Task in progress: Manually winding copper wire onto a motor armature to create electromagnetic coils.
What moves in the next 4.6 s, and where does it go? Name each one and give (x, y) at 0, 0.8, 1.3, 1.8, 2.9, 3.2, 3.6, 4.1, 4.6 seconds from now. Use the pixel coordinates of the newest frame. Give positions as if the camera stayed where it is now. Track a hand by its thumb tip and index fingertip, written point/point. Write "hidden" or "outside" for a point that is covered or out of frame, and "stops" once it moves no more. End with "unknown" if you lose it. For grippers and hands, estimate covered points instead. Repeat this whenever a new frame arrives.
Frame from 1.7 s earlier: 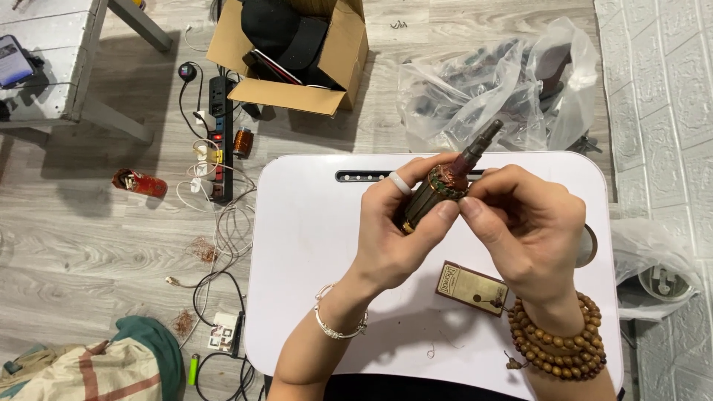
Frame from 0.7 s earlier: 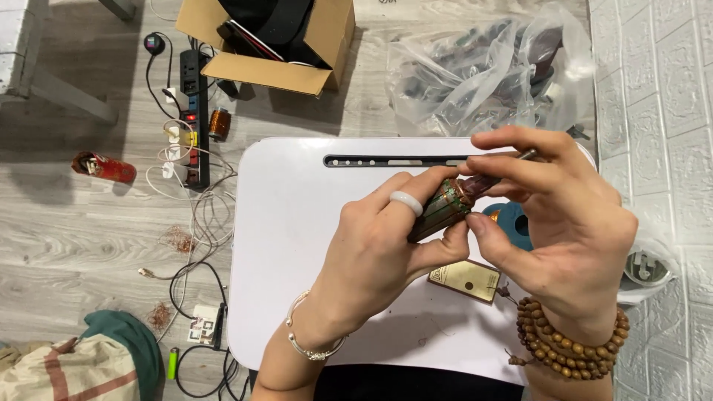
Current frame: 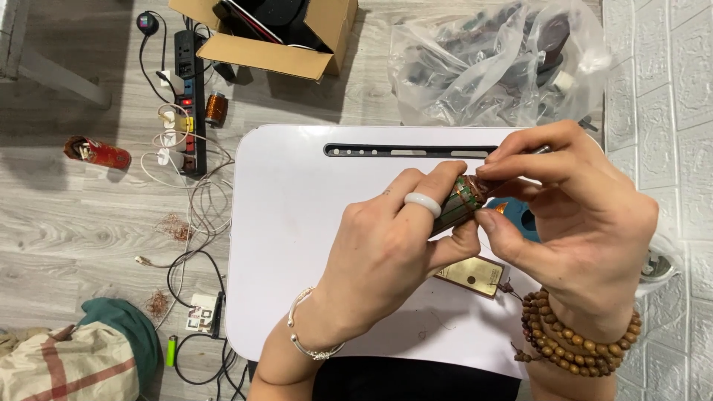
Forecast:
motor armature with copper windings: (466, 197) (445, 157) (463, 168) (461, 175) (470, 170) (453, 173) (454, 174) (461, 172) (453, 167)
left hand: (473, 215)/(454, 161) (463, 182)/(462, 146) (437, 167)/(479, 142) (442, 179)/(475, 140) (446, 170)/(483, 138) (444, 196)/(469, 148) (452, 195)/(470, 151) (459, 188)/(478, 142) (450, 184)/(472, 126)
right hand: (474, 202)/(491, 165) (475, 174)/(485, 175) (487, 180)/(496, 187) (490, 179)/(501, 186) (484, 188)/(493, 192) (473, 194)/(482, 197) (473, 196)/(480, 198) (474, 192)/(484, 196) (467, 183)/(477, 183)

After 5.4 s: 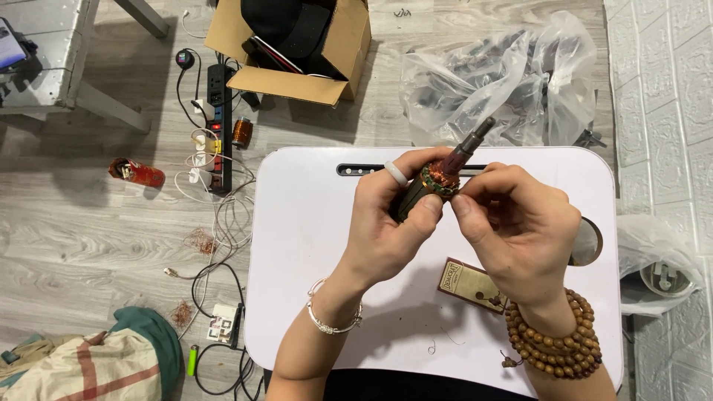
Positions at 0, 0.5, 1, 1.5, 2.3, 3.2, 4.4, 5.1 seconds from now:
motor armature with copper windings: (439, 179) (446, 169) (441, 172) (432, 169) (283, 200) (300, 237) (390, 271) (434, 235)
blue spool of copper wire: (483, 241) (483, 241) (483, 241) (483, 241) (506, 215) (534, 182) stops
left hand: (435, 198)/(451, 156) (442, 181)/(457, 133) (438, 182)/(456, 133) (448, 182)/(442, 132) (290, 203)/(287, 179) (304, 249)/(300, 214) (368, 278)/(395, 244) (412, 251)/(438, 192)
right hand: (458, 197)/(467, 198) (463, 189)/(470, 191) (457, 191)/(464, 192) (459, 178)/(463, 178) (496, 241)/(497, 190) (388, 273)/(372, 220) (413, 281)/(419, 284) (454, 243)/(468, 247)

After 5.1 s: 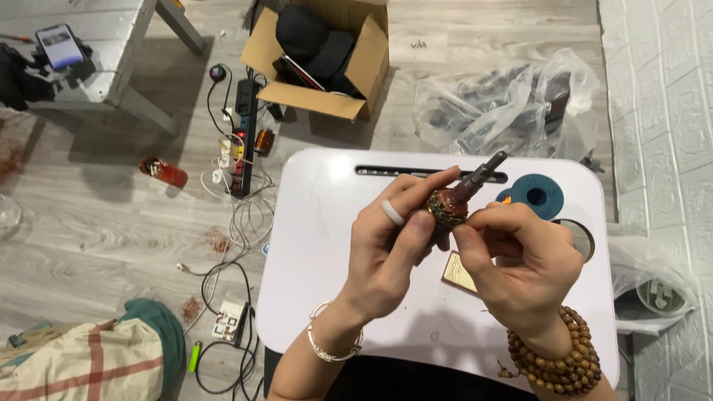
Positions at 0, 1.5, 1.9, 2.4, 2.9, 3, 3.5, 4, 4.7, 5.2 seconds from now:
motor armature with copper windings: (448, 206) (454, 176) (461, 172) (453, 180) (451, 181) (450, 181) (447, 183) (450, 182) (464, 166) (453, 174)
left hand: (429, 217)/(452, 173) (453, 189)/(469, 157) (449, 175)/(471, 143) (449, 200)/(469, 155) (450, 201)/(469, 158) (450, 198)/(469, 157) (443, 200)/(463, 162) (447, 201)/(465, 161) (447, 171)/(472, 136) (450, 186)/(469, 149)
right hand: (463, 224)/(474, 229) (476, 208)/(483, 206) (480, 198)/(488, 203) (475, 205)/(483, 208) (476, 207)/(486, 208) (475, 207)/(485, 207) (469, 209)/(480, 208) (474, 210)/(484, 206) (479, 194)/(488, 200) (471, 199)/(481, 204)

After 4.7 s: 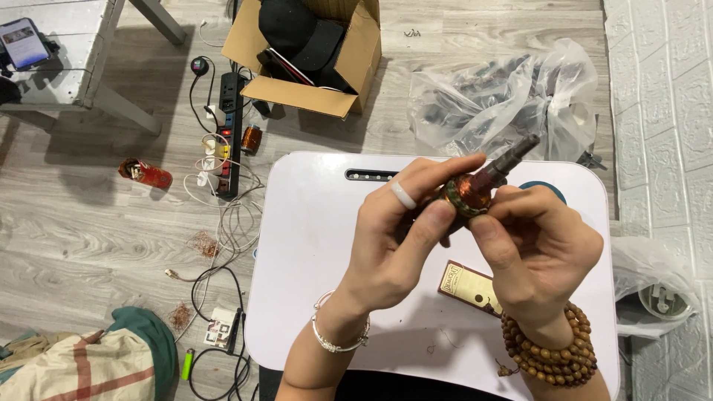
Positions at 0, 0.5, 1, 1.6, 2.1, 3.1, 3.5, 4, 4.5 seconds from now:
motor armature with copper windings: (466, 196) (454, 205) (453, 207) (449, 209) (450, 211) (451, 213) (450, 217) (459, 202) (453, 207)
left hand: (447, 204)/(475, 159) (450, 221)/(472, 175) (451, 228)/(468, 179) (444, 223)/(463, 181) (444, 228)/(464, 181) (445, 234)/(469, 188) (441, 242)/(467, 196) (445, 218)/(471, 171) (445, 225)/(470, 179)
right hand: (481, 218)/(491, 223) (473, 224)/(483, 228) (476, 228)/(489, 228) (471, 231)/(478, 222) (475, 231)/(479, 220) (474, 236)/(486, 234) (473, 241)/(481, 229) (475, 225)/(485, 231) (474, 228)/(485, 227)

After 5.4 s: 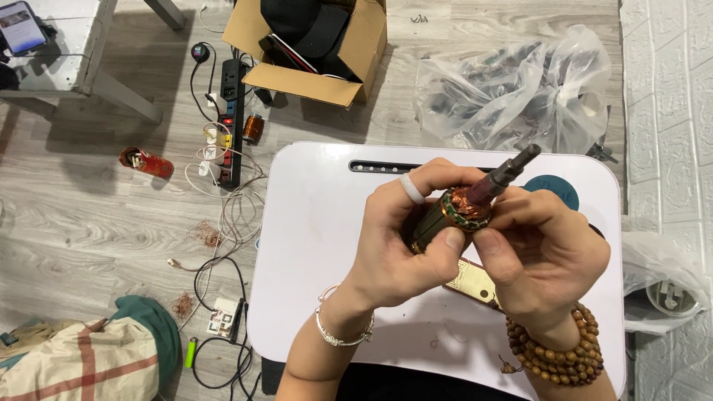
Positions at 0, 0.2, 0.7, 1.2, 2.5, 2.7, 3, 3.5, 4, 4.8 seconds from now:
motor armature with copper windings: (462, 208) (463, 206) (462, 203) (471, 192) (464, 196) (467, 184) (463, 188) (463, 198) stops
left hand: (453, 234)/(482, 184) (458, 229)/(482, 181) (466, 231)/(483, 173) (465, 210)/(489, 151) (462, 220)/(484, 168) (462, 206)/(482, 146) (458, 203)/(483, 152) (459, 216)/(480, 171) (458, 224)/(480, 176) (464, 220)/(480, 176)
right hand: (485, 230)/(492, 227) (484, 226)/(494, 230) (481, 224)/(491, 224) (484, 212)/(496, 222) (484, 215)/(494, 217) (484, 204)/(494, 209) (479, 207)/(488, 209) (482, 219)/(490, 215) (482, 222)/(492, 223) (482, 223)/(490, 224)

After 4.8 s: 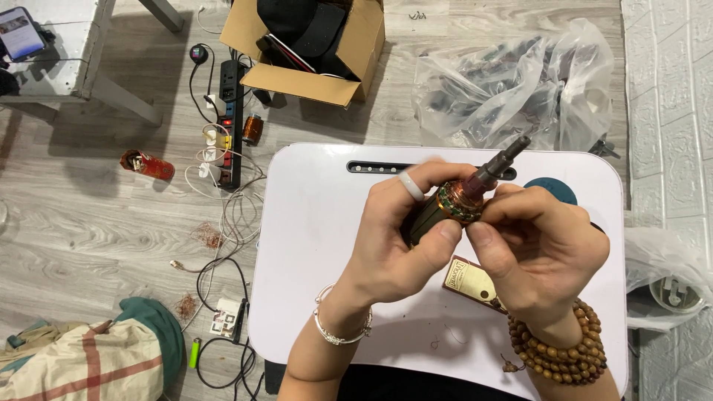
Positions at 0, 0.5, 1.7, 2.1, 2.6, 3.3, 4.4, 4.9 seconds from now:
motor armature with copper windings: (457, 203) (470, 191) (460, 199) (468, 189) (460, 194) (457, 197) (447, 213) (445, 216)
left hand: (458, 223)/(474, 178) (456, 205)/(485, 146) (461, 223)/(478, 174) (461, 204)/(485, 142) (456, 216)/(474, 168) (436, 197)/(473, 172) (422, 210)/(473, 184) (422, 212)/(474, 184)
right hand: (477, 224)/(486, 224) (484, 212)/(492, 215) (476, 220)/(485, 218) (481, 207)/(489, 209) (476, 214)/(484, 211) (471, 217)/(480, 216) (472, 229)/(476, 208) (471, 231)/(477, 212)

